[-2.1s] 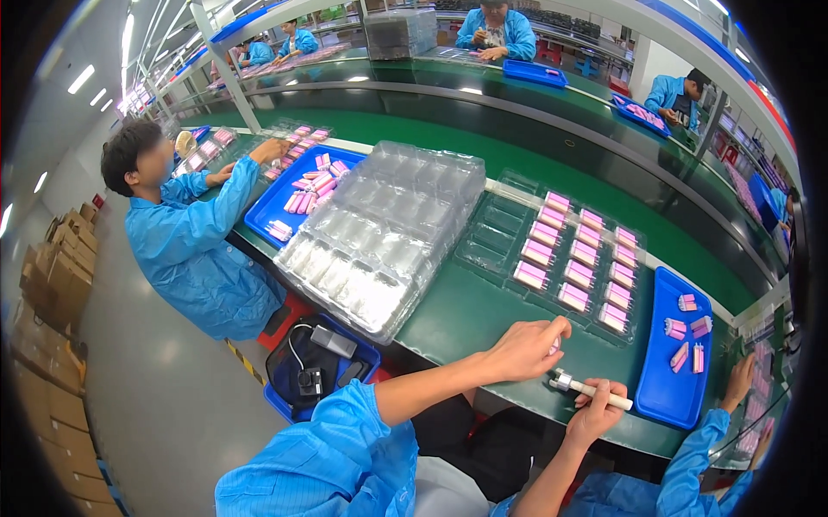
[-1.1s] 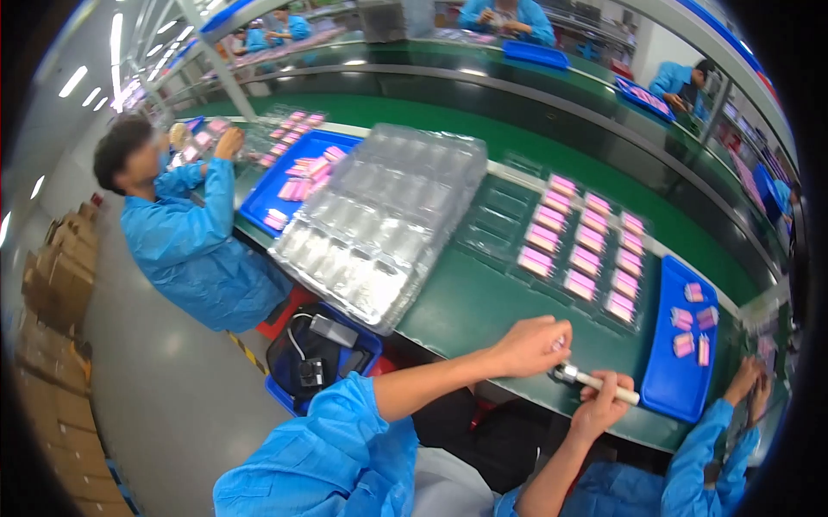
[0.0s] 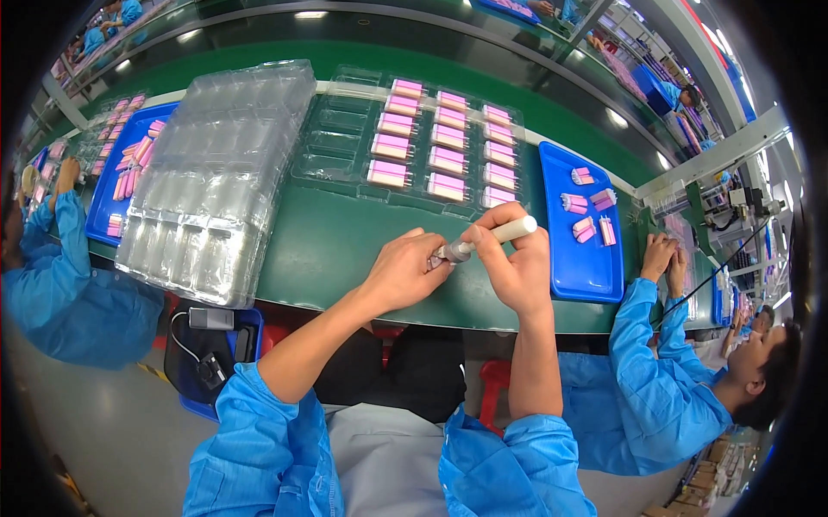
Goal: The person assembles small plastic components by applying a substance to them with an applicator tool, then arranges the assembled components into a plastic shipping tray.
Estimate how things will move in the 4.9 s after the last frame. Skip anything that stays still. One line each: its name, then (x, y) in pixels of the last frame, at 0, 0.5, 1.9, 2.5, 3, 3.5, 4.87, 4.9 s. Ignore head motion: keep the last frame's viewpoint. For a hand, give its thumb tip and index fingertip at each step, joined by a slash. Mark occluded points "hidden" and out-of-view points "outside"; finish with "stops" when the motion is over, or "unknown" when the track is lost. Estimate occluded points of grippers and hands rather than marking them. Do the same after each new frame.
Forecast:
white-handled applicator tool: (484, 239) (505, 251) (479, 291) (471, 281) (513, 286) (500, 286) stops
pink and white plastic component: (435, 260) (433, 261) (432, 259) (434, 258) (398, 233) (335, 164) (325, 164) (325, 164)
pink and white plastic component: (583, 230) (583, 230) (583, 230) (583, 230) (583, 230) (583, 230) (565, 222) (559, 221)
left hand: (446, 269)/(441, 258) (441, 266)/(440, 253) (434, 271)/(437, 247) (435, 271)/(439, 244) (398, 216)/(406, 205) (348, 162)/(335, 133) (566, 227)/(564, 215) (563, 227)/(558, 215)
right hand: (475, 229)/(480, 230) (495, 236)/(501, 241) (458, 273)/(472, 281) (449, 265)/(462, 273) (526, 268)/(525, 276) (515, 269)/(513, 276) (506, 273)/(501, 281) (507, 274)/(502, 282)

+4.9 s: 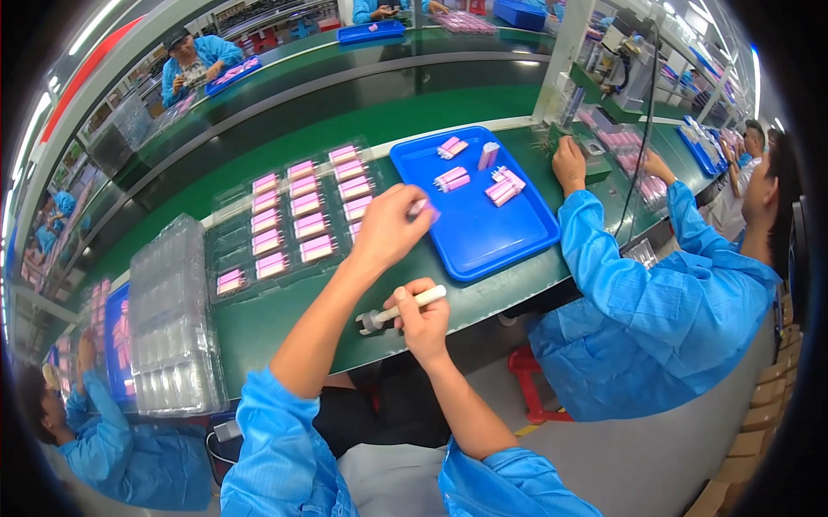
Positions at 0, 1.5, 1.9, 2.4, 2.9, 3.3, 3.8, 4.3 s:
white-handled applicator tool: (402, 308) (327, 301) (326, 300) (335, 312) (328, 315) (333, 317) (324, 331) (325, 331)
pink and white plastic component: (423, 209) (311, 314) (310, 315) (317, 315) (319, 316) (321, 312) stops
left hand: (431, 211)/(424, 203) (320, 318)/(311, 310) (321, 321)/(314, 307) (330, 321)/(320, 306) (328, 321)/(317, 306) (332, 324)/(320, 306) (329, 319)/(315, 306) (324, 321)/(315, 297)
right hand: (398, 289)/(401, 297) (314, 292)/(324, 296) (308, 292)/(320, 295) (322, 304)/(330, 305) (311, 309)/(322, 311) (318, 307)/(327, 310) (307, 322)/(317, 328) (308, 322)/(320, 327)

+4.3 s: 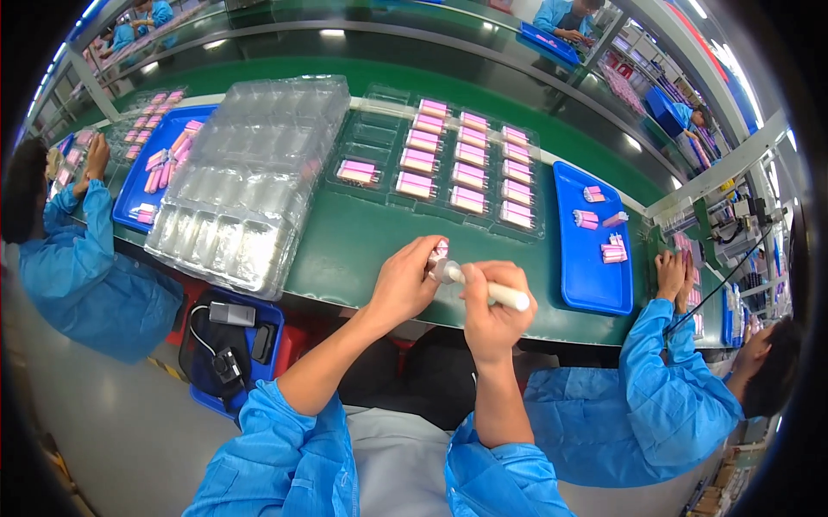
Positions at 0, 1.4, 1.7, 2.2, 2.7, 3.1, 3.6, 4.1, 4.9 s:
white-handled applicator tool: (480, 284) (509, 301) (508, 301) (519, 306) (513, 298) (528, 283) (500, 246) (492, 240) (494, 255)
pink and white plastic component: (439, 252) hidden (364, 149) stops
pink and white plastic component: (586, 218) (586, 218) (586, 218) (554, 220) (506, 224) (440, 239) (441, 247) stops
left hand: (435, 267)/(443, 242) (415, 169)/(403, 134) (565, 217)/(575, 191) (574, 227)/(581, 212) (516, 240)/(515, 218) (452, 250)/(451, 239) (450, 255)/(448, 241) (449, 259)/(449, 237) (444, 264)/(448, 242)
right hand: (467, 267)/(477, 278) (515, 285)/(513, 294) (509, 286)/(511, 294) (512, 287)/(511, 293) (521, 284)/(522, 290) (536, 269)/(539, 273) (497, 232)/(503, 234) (483, 228)/(492, 233) (483, 241)/(490, 247)

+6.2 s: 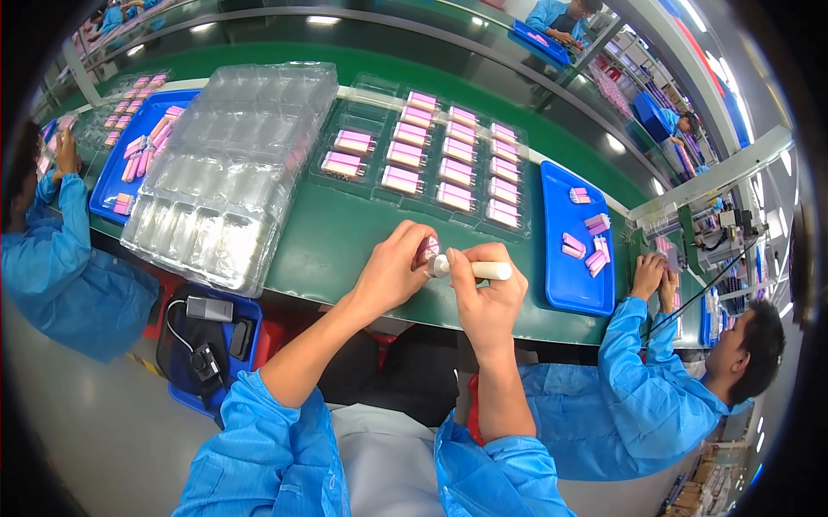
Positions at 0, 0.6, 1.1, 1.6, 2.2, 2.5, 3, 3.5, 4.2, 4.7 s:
white-handled applicator tool: (471, 268) (503, 288) (499, 294) (493, 294) (496, 294) (492, 294) (488, 292) (488, 291) (494, 290) (502, 243)
pink and white plastic component: (427, 249) (396, 154) (375, 135) (359, 120) stops
pink and white plastic component: (573, 246) (573, 246) (573, 246) (573, 246) (570, 242) (529, 223) (390, 229) (416, 237) (429, 246) (433, 249)
left hand: (433, 264)/(432, 237) (392, 136)/(401, 129) (385, 126)/(363, 100) (521, 207)/(529, 183) (571, 252)/(564, 230) (529, 223)/(526, 206) (395, 229)/(398, 215) (419, 243)/(424, 232) (436, 256)/(436, 232) (435, 261)/(436, 241)
right hand: (452, 252)/(464, 263) (519, 275)/(516, 282) (510, 280)/(507, 284) (498, 280)/(497, 285) (496, 280)/(494, 285) (498, 280)/(495, 287) (495, 279)/(493, 284) (494, 278)/(493, 283) (504, 275)/(502, 280) (501, 229)/(502, 230)

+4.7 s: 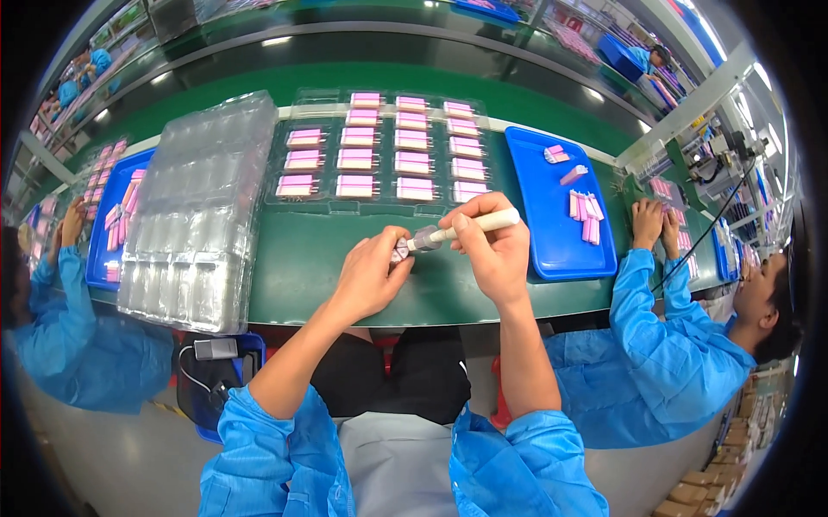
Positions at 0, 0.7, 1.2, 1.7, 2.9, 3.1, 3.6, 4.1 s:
white-handled applicator tool: (463, 229) (445, 215) (436, 219) (455, 239) (441, 270) (440, 267) (482, 268) (479, 275)
pink and white plastic component: (401, 249) (404, 251) (401, 252) (401, 252) (404, 252) (404, 253) (376, 237) (313, 92)
left hand: (408, 260)/(404, 239) (408, 262)/(406, 242) (408, 264)/(402, 239) (408, 264)/(406, 243) (407, 269)/(406, 240) (409, 269)/(405, 240) (385, 241)/(382, 211) (320, 85)/(322, 88)
right hand: (458, 215)/(461, 215) (436, 206)/(440, 208) (425, 211)/(435, 211) (437, 229)/(449, 230) (418, 255)/(437, 262) (418, 252)/(434, 260) (491, 247)/(493, 257) (491, 255)/(490, 264)

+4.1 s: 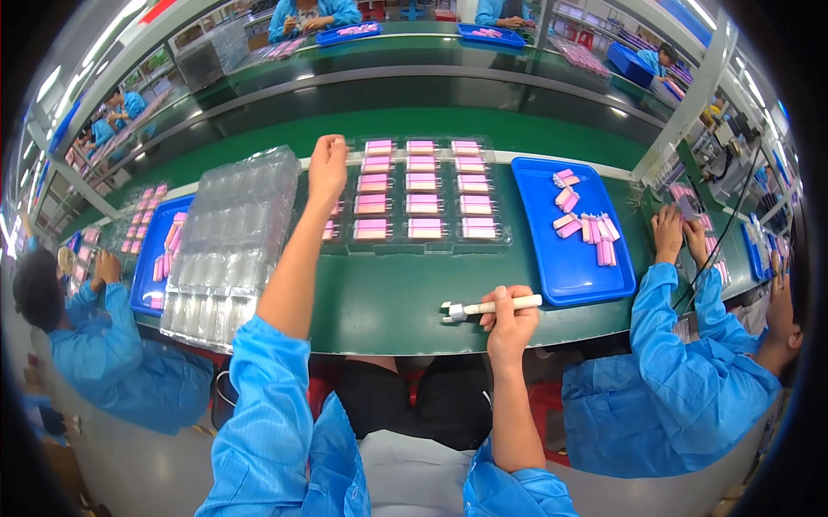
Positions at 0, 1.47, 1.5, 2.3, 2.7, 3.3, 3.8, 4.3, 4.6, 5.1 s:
white-handled applicator tool: (492, 306) (490, 310) (489, 309) (475, 288) (447, 279) (437, 279) (441, 294) (434, 290) (439, 306) (427, 305)
pink and white plastic component: (334, 145) (333, 170) stops
pink and white plastic component: (567, 225) (545, 215) (537, 218) (393, 289) (396, 288) (391, 287) (401, 292) stops
left hand: (339, 138)/(342, 140) (540, 221)/(540, 208) (532, 222)/(531, 209) (404, 295)/(398, 284) (405, 294)/(399, 283) (407, 297)/(408, 280) (413, 300)/(408, 282) (410, 304)/(412, 283) (415, 301)/(407, 278) (413, 300)/(406, 279)
right hand: (502, 287)/(502, 295) (492, 291)/(493, 298) (494, 291)/(495, 299) (476, 272)/(485, 273) (437, 265)/(447, 271) (421, 269)/(435, 275) (426, 282)/(437, 288) (417, 279)/(432, 285) (423, 291)/(435, 298) (408, 291)/(422, 302)

